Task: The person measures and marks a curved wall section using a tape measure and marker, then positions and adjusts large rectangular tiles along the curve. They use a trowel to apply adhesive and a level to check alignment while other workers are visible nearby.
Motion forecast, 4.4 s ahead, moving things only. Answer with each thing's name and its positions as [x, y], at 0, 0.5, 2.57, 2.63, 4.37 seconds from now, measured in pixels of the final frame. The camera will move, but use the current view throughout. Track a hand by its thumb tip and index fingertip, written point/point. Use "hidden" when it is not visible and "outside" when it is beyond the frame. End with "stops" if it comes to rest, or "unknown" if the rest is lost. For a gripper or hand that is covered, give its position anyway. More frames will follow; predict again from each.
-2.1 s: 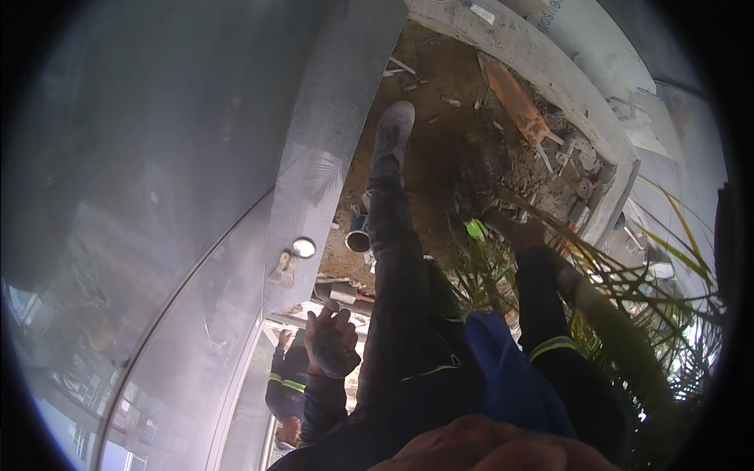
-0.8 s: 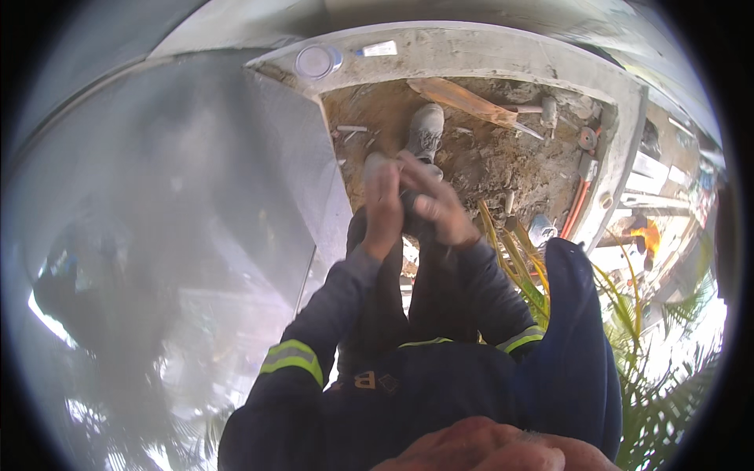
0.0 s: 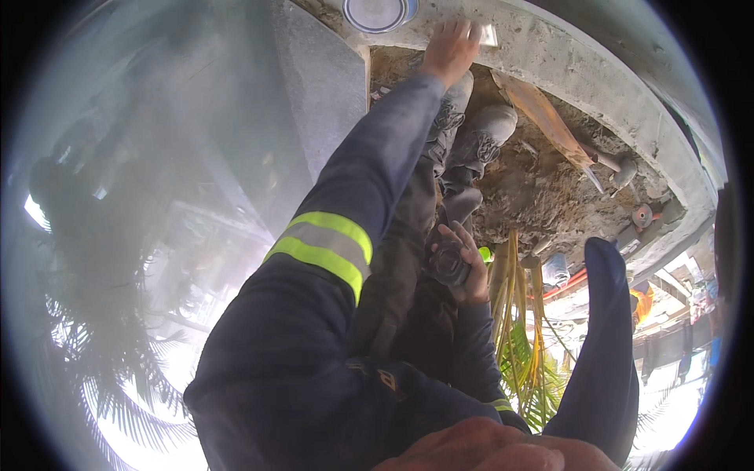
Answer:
tape measure with green blade: [448, 261] [457, 251] [416, 259] [414, 272] [687, 177]
white tube with blue cap: [484, 34] [330, 96] stops
left hand: [477, 48]/[477, 27] [355, 90]/[317, 89] [408, 234]/[415, 222] [417, 255]/[422, 240] outside
right hand: [468, 250]/[455, 223] [472, 239]/[464, 212] [403, 291]/[444, 217] [399, 302]/[442, 222] [680, 137]/[678, 128]

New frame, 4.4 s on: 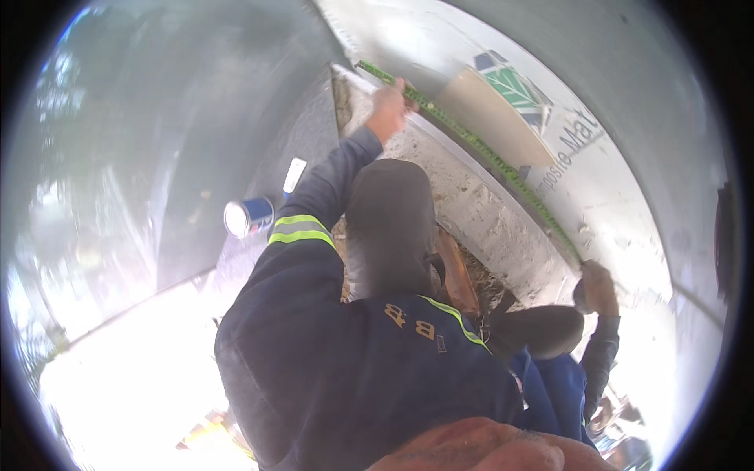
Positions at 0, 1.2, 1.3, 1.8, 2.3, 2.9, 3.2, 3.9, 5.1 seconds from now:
tape measure with green blade: [583, 294] [601, 383] [600, 378] [590, 391] [587, 384] [583, 319] [601, 264] [476, 183] [487, 180]
left hand: [399, 77]/[404, 82] [387, 79]/[385, 60] [360, 55]/[357, 35] [373, 30]/[361, 22] outside [628, 325]/[640, 288] [627, 268]/[614, 258] [445, 99]/[434, 96] [461, 118]/[451, 111]
right hand: [580, 273]/[580, 267] [587, 371]/[597, 360] [591, 366]/[597, 361] [600, 371]/[598, 375] [586, 354]/[593, 355] [622, 329]/[621, 305] [640, 290]/[635, 262] [619, 318]/[617, 311] [615, 318]/[614, 314]

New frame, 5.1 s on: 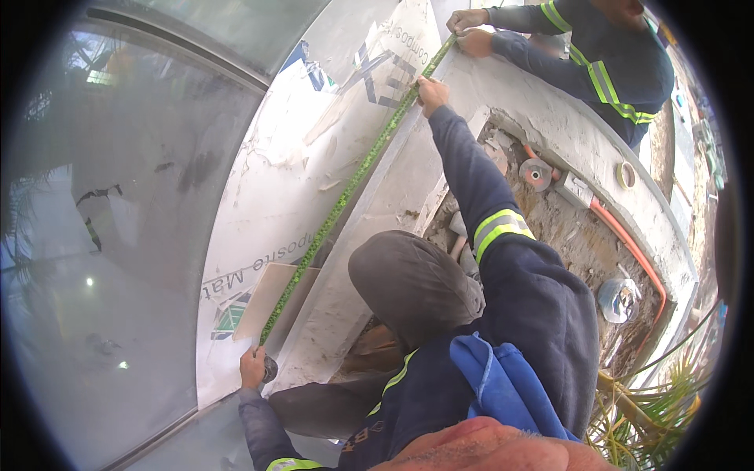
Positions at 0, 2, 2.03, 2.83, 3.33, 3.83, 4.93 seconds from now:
tape measure with green blade: [267, 369] [153, 433] [157, 435] [253, 410] [279, 333] [283, 329] [287, 331]
left hand: [262, 348]/[262, 349] [154, 392]/[166, 409] [158, 396]/[170, 414] [232, 384]/[237, 397] [264, 322]/[266, 326] [270, 318]/[268, 322] [279, 319]/[281, 323]
right hand: [418, 76]/[415, 79] [319, 167]/[312, 178] [322, 159]/[315, 166] [410, 70]/[408, 74] [432, 72]/[434, 73] [433, 70]/[436, 72] [436, 70]/[444, 74]

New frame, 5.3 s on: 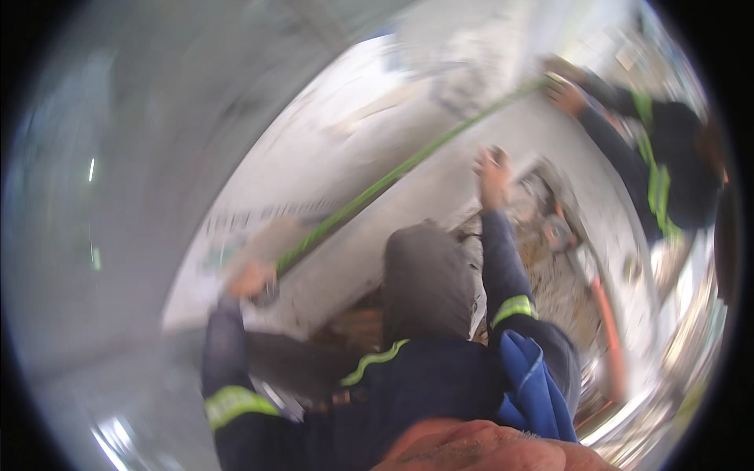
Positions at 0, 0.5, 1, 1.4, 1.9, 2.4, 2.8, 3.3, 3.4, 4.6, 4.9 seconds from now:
tape measure with green blade: [265, 290] [200, 345] [226, 338] [223, 344] [222, 341] [220, 341] [222, 340] [222, 343] [218, 340] [147, 439] outside
left hand: [266, 277]/[270, 277] [199, 325]/[200, 327] [217, 325]/[219, 328] [217, 327]/[217, 335] [217, 327]/[217, 333] [216, 329]/[215, 333] [217, 328]/[216, 331] [216, 328]/[216, 335] [212, 325]/[211, 329] [175, 416]/[176, 421] outside
right hand: [486, 150]/[494, 146] [464, 161]/[475, 142] [291, 316]/[282, 311] [291, 316]/[281, 310] [293, 314]/[283, 308] [293, 315]/[283, 309] [294, 315]/[284, 309] [292, 318]/[281, 312] [297, 315]/[287, 309] [341, 293]/[308, 283] [248, 440]/[239, 416]

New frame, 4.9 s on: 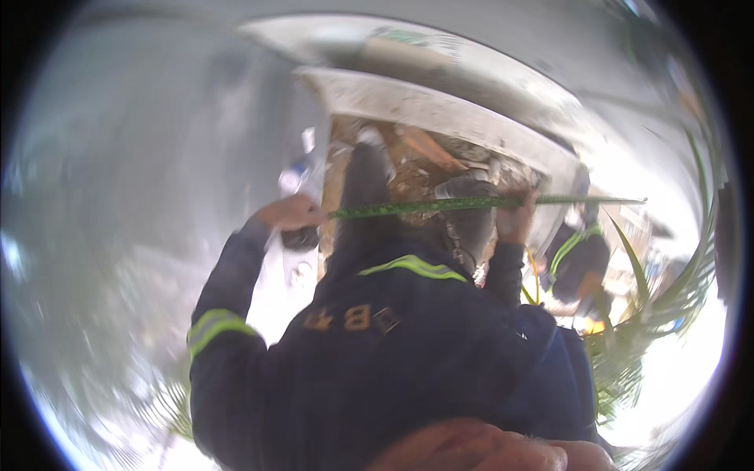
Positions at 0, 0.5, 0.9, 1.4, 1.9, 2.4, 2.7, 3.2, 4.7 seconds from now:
tape measure with green blade: [299, 235] [313, 252] [321, 263] [353, 358] [426, 444] [486, 443] [488, 430] [504, 411] [425, 312]
left hand: [326, 222]/[312, 226] [324, 226]/[333, 216] [292, 242]/[282, 219] [329, 343]/[327, 344] [407, 449]/[413, 450] [465, 442]/[477, 447] [471, 436]/[478, 437] [489, 417]/[501, 411] [429, 313]/[434, 306]
right hand: [533, 190]/[522, 181] [375, 143]/[363, 135] [335, 213]/[315, 187] [391, 130]/[382, 102] [268, 217]/[260, 199] [263, 274]/[256, 265] [258, 315]/[250, 311] [307, 373]/[303, 372] [389, 325]/[384, 322]

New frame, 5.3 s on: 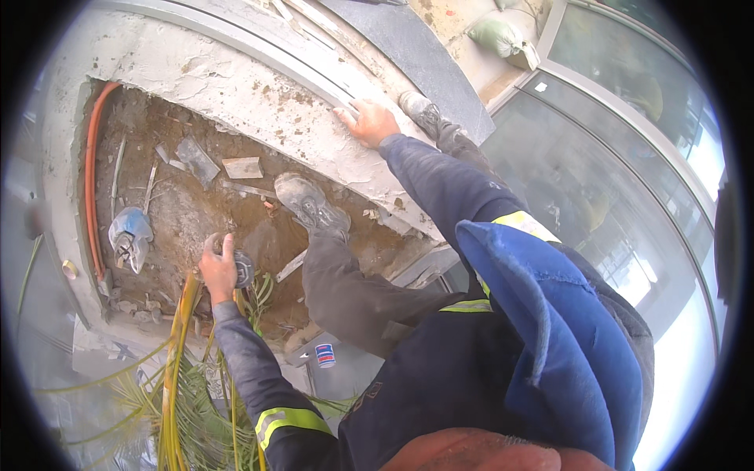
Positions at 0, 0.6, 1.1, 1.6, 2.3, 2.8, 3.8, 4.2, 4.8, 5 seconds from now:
tape measure with green blade: [240, 270] [483, 242] [599, 153] [583, 143] [605, 141] [663, 107] outside outside outside outside
left hand: [228, 237]/[216, 235] [482, 211]/[457, 182] [296, 404]/[254, 387] [389, 236]/[374, 226] [356, 119]/[321, 125] [362, 130]/[334, 129] [265, 142]/[260, 153] unknown
right hand: [335, 112]/[351, 109] [497, 231]/[448, 175] [598, 161]/[591, 136] [585, 152]/[577, 134] [605, 152]/[602, 133] [668, 123]/[658, 97] outside outside outside outside

